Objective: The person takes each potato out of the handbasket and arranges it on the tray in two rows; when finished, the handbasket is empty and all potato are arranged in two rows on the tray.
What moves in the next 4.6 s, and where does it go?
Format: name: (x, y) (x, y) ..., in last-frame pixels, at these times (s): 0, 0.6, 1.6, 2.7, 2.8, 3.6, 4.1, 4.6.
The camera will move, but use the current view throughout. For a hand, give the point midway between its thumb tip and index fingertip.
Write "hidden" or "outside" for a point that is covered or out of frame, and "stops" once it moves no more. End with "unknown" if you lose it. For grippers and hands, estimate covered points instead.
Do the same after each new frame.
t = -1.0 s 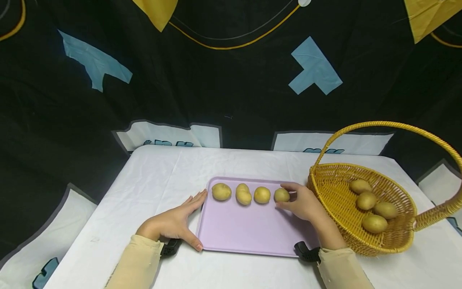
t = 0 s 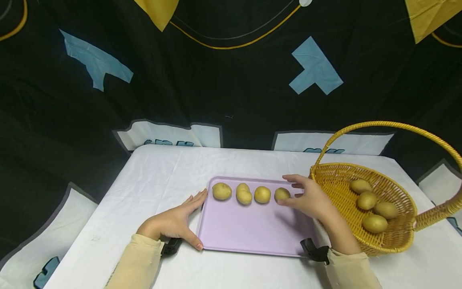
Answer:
round yellow potato: (375, 224) (375, 224) (375, 224) (367, 224) (366, 224) (355, 204) (341, 190) (302, 195)
right hand: (274, 189) (285, 183) (352, 210) (361, 223) (361, 223) (345, 207) (328, 193) (293, 196)

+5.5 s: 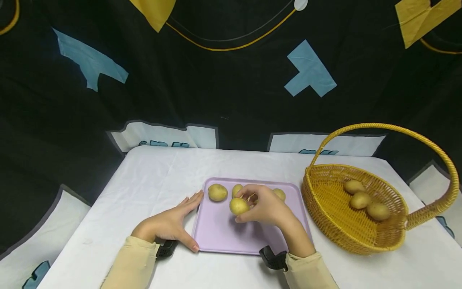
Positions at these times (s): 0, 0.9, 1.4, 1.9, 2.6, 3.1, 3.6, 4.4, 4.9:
round yellow potato: (240, 206) (217, 218) (216, 219) stops
right hand: (232, 210) (208, 219) (207, 221) (207, 222) (213, 218) (227, 207) (258, 203) (328, 189) (346, 197)

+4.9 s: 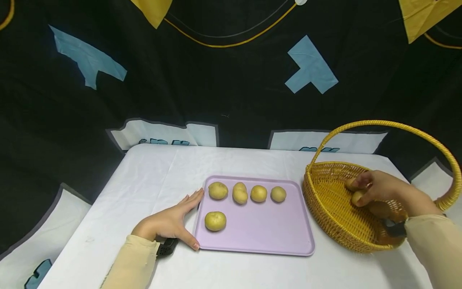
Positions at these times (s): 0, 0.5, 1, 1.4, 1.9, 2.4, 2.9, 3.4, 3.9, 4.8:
long oval potato: (359, 197) (352, 197) (350, 198) (353, 192) (354, 180) (332, 181) (275, 197) (249, 214) (242, 219) (241, 222)
right hand: (347, 195) (346, 198) (343, 199) (342, 193) (344, 180) (323, 181) (267, 199) (241, 215) (236, 217) (238, 217)

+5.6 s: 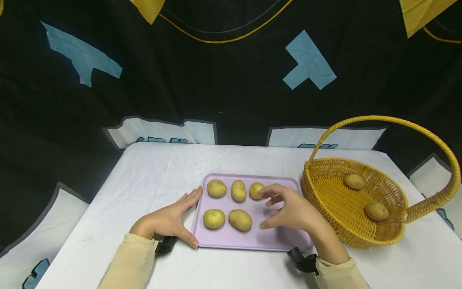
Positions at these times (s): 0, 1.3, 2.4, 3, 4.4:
oval yellow-brown potato: (354, 181) (354, 181) (346, 184) (344, 183) (284, 208)
right hand: (254, 210) (335, 175) (335, 185) (331, 182) (273, 210)

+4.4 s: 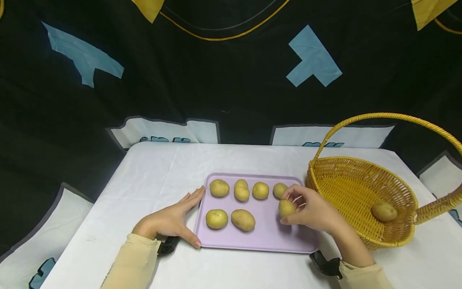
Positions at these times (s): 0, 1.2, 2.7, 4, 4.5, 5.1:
oval yellow-brown potato: (287, 209) (267, 218) stops
brownish potato: (384, 212) (384, 212) (384, 212) (380, 210) (373, 209) (370, 200)
right hand: (276, 210) (256, 220) (287, 199) (366, 208) (363, 209) (358, 201)

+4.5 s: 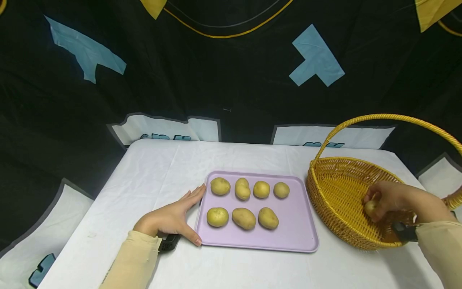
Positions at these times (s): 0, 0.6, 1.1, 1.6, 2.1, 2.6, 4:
brownish potato: (373, 209) (370, 200) (349, 186) (304, 201) (291, 216) (291, 218) (295, 216)
right hand: (363, 209) (358, 201) (335, 188) (295, 203) (281, 218) stops

